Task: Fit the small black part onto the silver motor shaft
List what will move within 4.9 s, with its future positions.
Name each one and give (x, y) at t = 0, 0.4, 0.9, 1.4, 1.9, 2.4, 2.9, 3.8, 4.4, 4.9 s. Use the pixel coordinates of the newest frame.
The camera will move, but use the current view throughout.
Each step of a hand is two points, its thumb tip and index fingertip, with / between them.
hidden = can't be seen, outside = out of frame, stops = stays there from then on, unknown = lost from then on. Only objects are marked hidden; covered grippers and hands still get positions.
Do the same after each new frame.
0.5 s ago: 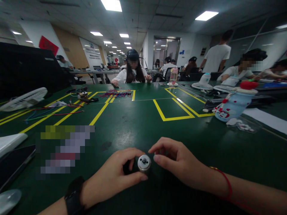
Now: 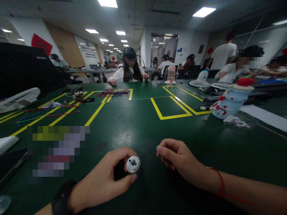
silver cylindrical motor: (133, 165) (133, 165) (137, 165) (140, 165) (134, 165) (134, 165) (133, 165) (139, 163) (139, 163) (133, 163)
small black ring part: (133, 162) (133, 162) (133, 162) (139, 160) (147, 164) (153, 168) (153, 168) (145, 155) (132, 160) (132, 160)
left hand: (132, 176)/(137, 167) (133, 175)/(138, 164) (140, 176)/(141, 163) (143, 176)/(143, 163) (134, 175)/(139, 163) (136, 175)/(139, 163) (132, 175)/(137, 165) (142, 175)/(141, 161) (140, 174)/(141, 162) (131, 173)/(137, 162)
right hand: (156, 147)/(159, 157) (155, 148)/(158, 157) (150, 153)/(149, 155) (141, 157)/(139, 157) (154, 171)/(151, 170) (157, 148)/(157, 152) (160, 141)/(166, 155) (149, 160)/(145, 154) (151, 155)/(149, 154) (158, 146)/(163, 155)

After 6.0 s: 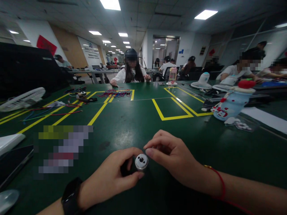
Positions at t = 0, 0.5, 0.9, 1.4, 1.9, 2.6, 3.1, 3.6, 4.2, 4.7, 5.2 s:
silver cylindrical motor: (141, 163) (136, 163) (136, 163) (134, 163) (139, 163) (142, 164) (138, 163) (138, 163) (141, 163) (136, 164) (137, 164)
small black ring part: (145, 150) (150, 160) (155, 167) (155, 167) (150, 155) (140, 159) (140, 159) (140, 159) (144, 151) (150, 160) (156, 167)
left hand: (140, 173)/(143, 164) (135, 174)/(138, 164) (135, 172)/(138, 163) (132, 173)/(136, 166) (139, 175)/(140, 166) (141, 174)/(142, 166) (138, 172)/(141, 163) (138, 173)/(140, 165) (140, 174)/(141, 166) (136, 174)/(138, 166) (136, 174)/(138, 167)
right hand: (148, 154)/(145, 153) (157, 168)/(153, 167) (158, 154)/(156, 155) (159, 159)/(158, 158) (154, 160)/(151, 156) (154, 160)/(150, 157) (159, 144)/(161, 154) (156, 150)/(157, 157) (147, 156)/(143, 153) (158, 168)/(152, 167) (159, 147)/(158, 152)

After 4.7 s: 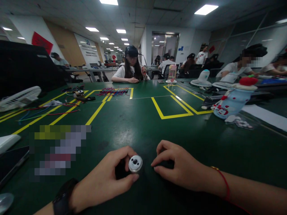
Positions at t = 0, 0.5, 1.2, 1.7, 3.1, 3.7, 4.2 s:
silver cylindrical motor: (135, 165) (136, 165) (135, 164) (141, 164) (137, 163) (140, 162) (141, 162)
small black ring part: (150, 161) (155, 167) (155, 167) (140, 158) (139, 159) (139, 159) (144, 150)
left hand: (135, 175)/(137, 166) (135, 174)/(137, 167) (135, 174)/(137, 168) (142, 174)/(143, 162) (139, 172)/(140, 164) (141, 172)/(139, 167) (142, 172)/(141, 165)
right hand: (158, 169)/(152, 168) (159, 147)/(158, 152) (160, 174)/(155, 166) (144, 162)/(140, 157) (159, 142)/(159, 149) (147, 155)/(143, 154) (147, 153)/(144, 152)

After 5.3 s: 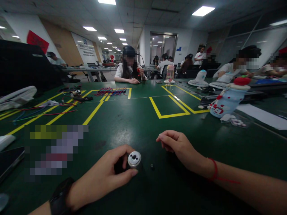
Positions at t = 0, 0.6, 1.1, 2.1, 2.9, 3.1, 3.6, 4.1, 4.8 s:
small black ring part: (152, 165) (152, 165) (150, 164) (136, 158) (136, 158) (136, 158) (136, 157) (149, 158) (153, 165)
right hand: (159, 135)/(157, 142) (161, 163)/(155, 161) (154, 164)/(152, 161) (152, 156)/(149, 156) (156, 140)/(157, 150) (149, 148)/(148, 152) (139, 159)/(137, 159) (153, 159)/(151, 159) (154, 157)/(152, 155)

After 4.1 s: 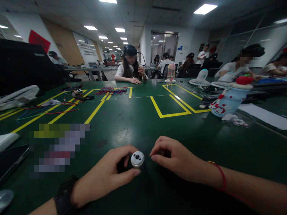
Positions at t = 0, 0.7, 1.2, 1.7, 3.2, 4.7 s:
silver cylindrical motor: (138, 160) (137, 160) (137, 160) (137, 160) (148, 159) (154, 154)
small black ring part: (151, 157) (154, 164) (154, 164) (151, 164) (147, 154) (138, 160)
left hand: (138, 170)/(140, 162) (137, 170)/(140, 160) (137, 171)/(140, 160) (139, 170)/(141, 160) (145, 156)/(150, 152) (136, 163)/(142, 156)
right hand: (154, 158)/(152, 158) (156, 156)/(153, 154) (157, 142)/(156, 148) (156, 165)/(152, 162) (149, 175)/(146, 159) (157, 168)/(151, 154)

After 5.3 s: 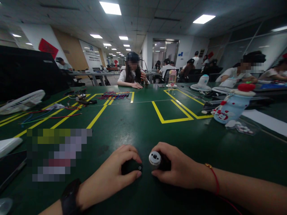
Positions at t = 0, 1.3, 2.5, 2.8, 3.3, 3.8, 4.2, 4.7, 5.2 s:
small black ring part: (140, 168) (152, 158) (150, 156) (150, 155) (141, 163) (141, 168) (141, 168) (141, 168) (152, 156)
left hand: (138, 172)/(142, 166) (137, 155)/(139, 153) (146, 153)/(150, 152) (149, 155)/(152, 157) (140, 164)/(143, 166) (134, 156)/(137, 155) (128, 151)/(130, 153) (141, 172)/(143, 166) (150, 158)/(156, 152)

